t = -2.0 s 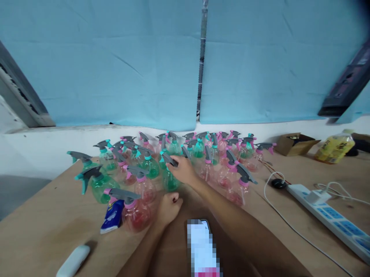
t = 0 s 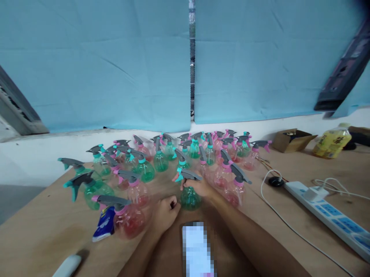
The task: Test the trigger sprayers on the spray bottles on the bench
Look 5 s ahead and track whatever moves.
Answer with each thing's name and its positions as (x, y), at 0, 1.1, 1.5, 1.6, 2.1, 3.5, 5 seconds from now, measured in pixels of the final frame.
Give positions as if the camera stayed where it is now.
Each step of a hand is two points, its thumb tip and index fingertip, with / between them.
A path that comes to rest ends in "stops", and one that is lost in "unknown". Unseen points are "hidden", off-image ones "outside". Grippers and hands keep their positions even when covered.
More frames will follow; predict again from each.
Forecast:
green spray bottle: (189, 194) (189, 194) (184, 191) (183, 192) (156, 177) stops
green spray bottle: (183, 164) (183, 164) (183, 164) (183, 164) (183, 164) (184, 180) (188, 190)
right hand: (186, 184)/(176, 178) (182, 183)/(177, 179) (184, 179)/(182, 177) (184, 177)/(183, 177) (153, 163)/(153, 165) (179, 167)/(176, 158) (183, 180)/(175, 177)

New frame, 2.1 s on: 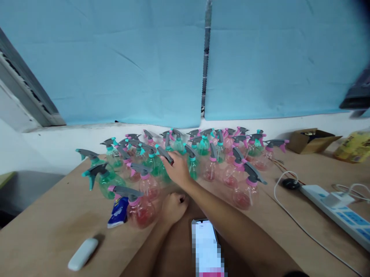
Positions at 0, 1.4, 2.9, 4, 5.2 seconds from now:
green spray bottle: (193, 166) (196, 174) (203, 185) (203, 185) (187, 168)
right hand: (164, 157)/(164, 159) (189, 162)/(186, 153) (194, 175)/(186, 172) (192, 175)/(184, 172) (182, 177)/(189, 160)

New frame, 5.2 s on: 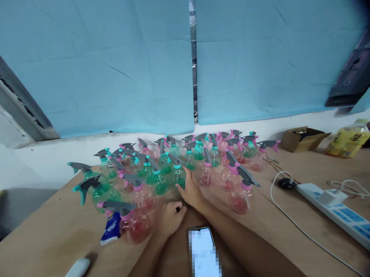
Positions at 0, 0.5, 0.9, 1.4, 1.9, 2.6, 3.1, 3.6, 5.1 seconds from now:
pink spray bottle: (206, 174) (206, 174) (206, 173) (193, 182) (191, 188) (191, 195) (190, 195) (190, 195) (199, 175)
right hand: (178, 185)/(184, 167) (203, 156)/(211, 140) (200, 163)/(200, 153) (188, 170)/(185, 164) (187, 173)/(183, 166) (187, 187)/(180, 185) (187, 187)/(180, 186) (186, 187)/(179, 185) (197, 174)/(201, 162)

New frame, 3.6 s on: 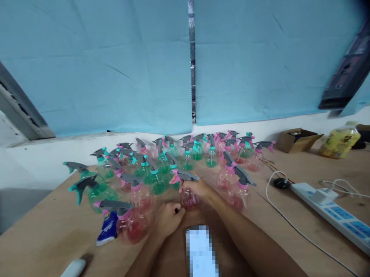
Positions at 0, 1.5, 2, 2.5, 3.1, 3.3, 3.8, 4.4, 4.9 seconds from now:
pink spray bottle: (188, 194) (196, 175) (192, 169) (196, 163) stops
pink spray bottle: (225, 177) (225, 177) (225, 177) (225, 177) (212, 176) (199, 188) (188, 192) (190, 196) (190, 196)
right hand: (184, 186)/(176, 185) (195, 174)/(198, 162) (193, 166)/(202, 153) (218, 150)/(220, 153) (210, 158)/(216, 170) (194, 170)/(198, 181) (183, 180)/(179, 165) (186, 186)/(180, 187) (187, 186)/(180, 189)

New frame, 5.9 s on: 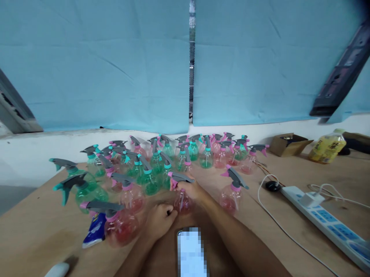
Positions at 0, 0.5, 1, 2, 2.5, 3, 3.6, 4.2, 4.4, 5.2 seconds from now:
pink spray bottle: (184, 198) (186, 190) (201, 183) (207, 175) stops
pink spray bottle: (231, 197) (231, 197) (231, 197) (231, 197) (231, 197) (224, 195) (195, 195) (192, 196) stops
right hand: (179, 187)/(173, 189) (181, 179)/(180, 171) (197, 174)/(201, 163) (201, 170)/(215, 156) (218, 156)/(214, 151) (225, 177)/(227, 181) (180, 186)/(177, 181) (186, 187)/(177, 181) (185, 188)/(176, 183) (184, 190)/(175, 184)

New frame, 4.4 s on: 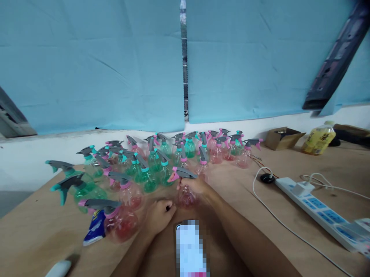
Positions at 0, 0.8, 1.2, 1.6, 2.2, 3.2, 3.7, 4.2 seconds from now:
pink spray bottle: (187, 192) (185, 193) (185, 193) (184, 193) (214, 187) (220, 179) stops
pink spray bottle: (120, 222) (120, 222) (120, 222) (120, 222) (120, 222) (120, 222) (119, 225) (167, 194)
left hand: (173, 205)/(168, 216) (174, 205)/(169, 216) (170, 201)/(173, 204) (172, 204)/(175, 205) (172, 203)/(175, 204) (173, 201)/(176, 200) (171, 202)/(174, 203) (173, 198)/(175, 196)
right hand: (181, 183)/(173, 179) (180, 185)/(172, 180) (179, 185)/(172, 181) (179, 185)/(171, 179) (211, 181)/(210, 167) (167, 186)/(162, 178) (100, 216)/(108, 218) (158, 172)/(159, 164)

